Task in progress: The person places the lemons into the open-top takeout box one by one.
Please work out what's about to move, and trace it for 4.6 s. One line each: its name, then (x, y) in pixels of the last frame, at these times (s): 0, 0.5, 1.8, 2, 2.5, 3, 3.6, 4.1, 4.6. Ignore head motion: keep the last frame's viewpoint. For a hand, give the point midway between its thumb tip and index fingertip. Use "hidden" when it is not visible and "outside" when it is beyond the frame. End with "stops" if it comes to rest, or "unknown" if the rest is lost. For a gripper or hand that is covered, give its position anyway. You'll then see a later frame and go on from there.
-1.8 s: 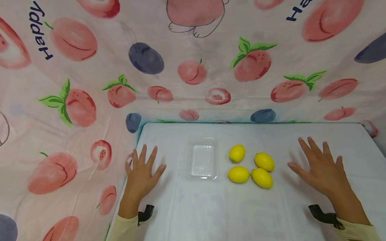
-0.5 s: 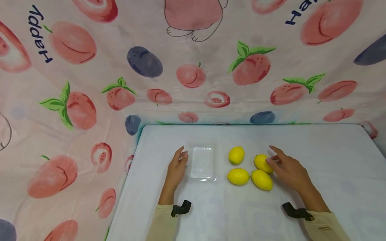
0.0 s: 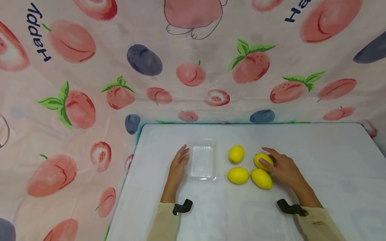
yellow lemon: (264, 161) (264, 163) (266, 161) (266, 159) (261, 149) (246, 147) (231, 145) (221, 144) (211, 144)
right hand: (262, 154) (262, 158) (264, 157) (265, 154) (259, 145) (244, 143) (230, 140) (219, 140) (209, 140)

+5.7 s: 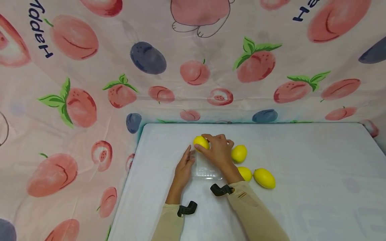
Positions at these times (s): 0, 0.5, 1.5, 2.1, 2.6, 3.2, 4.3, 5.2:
right hand: (200, 140) (202, 140) (202, 143) (202, 143) (204, 139) (220, 135) (238, 141) (238, 148)

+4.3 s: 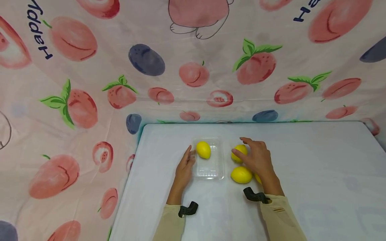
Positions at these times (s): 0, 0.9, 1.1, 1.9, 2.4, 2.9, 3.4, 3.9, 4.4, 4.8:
yellow lemon: (239, 153) (240, 153) (240, 154) (239, 155) (240, 154) (240, 153) (238, 152) (237, 149) (229, 148) (222, 149)
right hand: (237, 144) (238, 151) (238, 151) (237, 151) (237, 150) (237, 149) (235, 148) (234, 145) (226, 145) (219, 147)

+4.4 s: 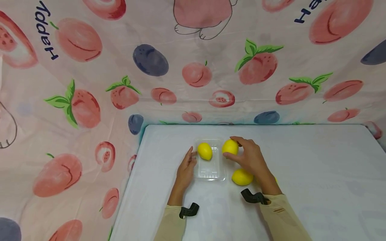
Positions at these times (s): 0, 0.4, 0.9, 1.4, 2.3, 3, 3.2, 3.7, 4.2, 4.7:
yellow lemon: (230, 149) (224, 150) (214, 158) (208, 164) (205, 166) stops
right hand: (227, 145) (220, 148) (211, 156) (206, 163) (203, 165) (202, 166) (202, 166) (201, 166) (203, 163) (221, 157)

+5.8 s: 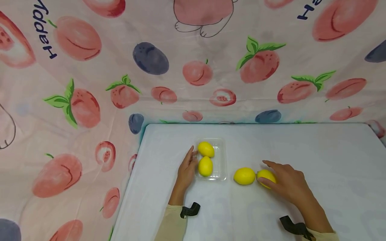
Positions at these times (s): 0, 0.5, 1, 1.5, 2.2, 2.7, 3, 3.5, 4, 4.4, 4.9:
yellow lemon: (267, 179) (267, 180) (267, 181) (270, 179) (270, 175) (269, 172) (268, 172) (265, 170) (262, 169) (258, 166) (251, 159)
right hand: (261, 171) (263, 177) (263, 179) (267, 178) (267, 174) (265, 169) (265, 169) (264, 167) (261, 166) (257, 164) (249, 157)

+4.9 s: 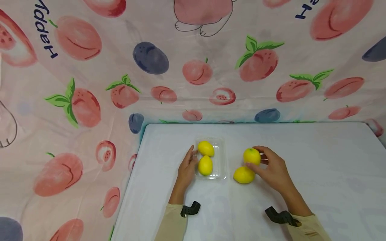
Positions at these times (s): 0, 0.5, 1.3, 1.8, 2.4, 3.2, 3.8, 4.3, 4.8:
yellow lemon: (252, 157) (244, 151) (230, 144) (221, 142) (216, 140) stops
right hand: (250, 156) (242, 149) (228, 142) (220, 140) (215, 139) (217, 141) (216, 137) (216, 138) (216, 140)

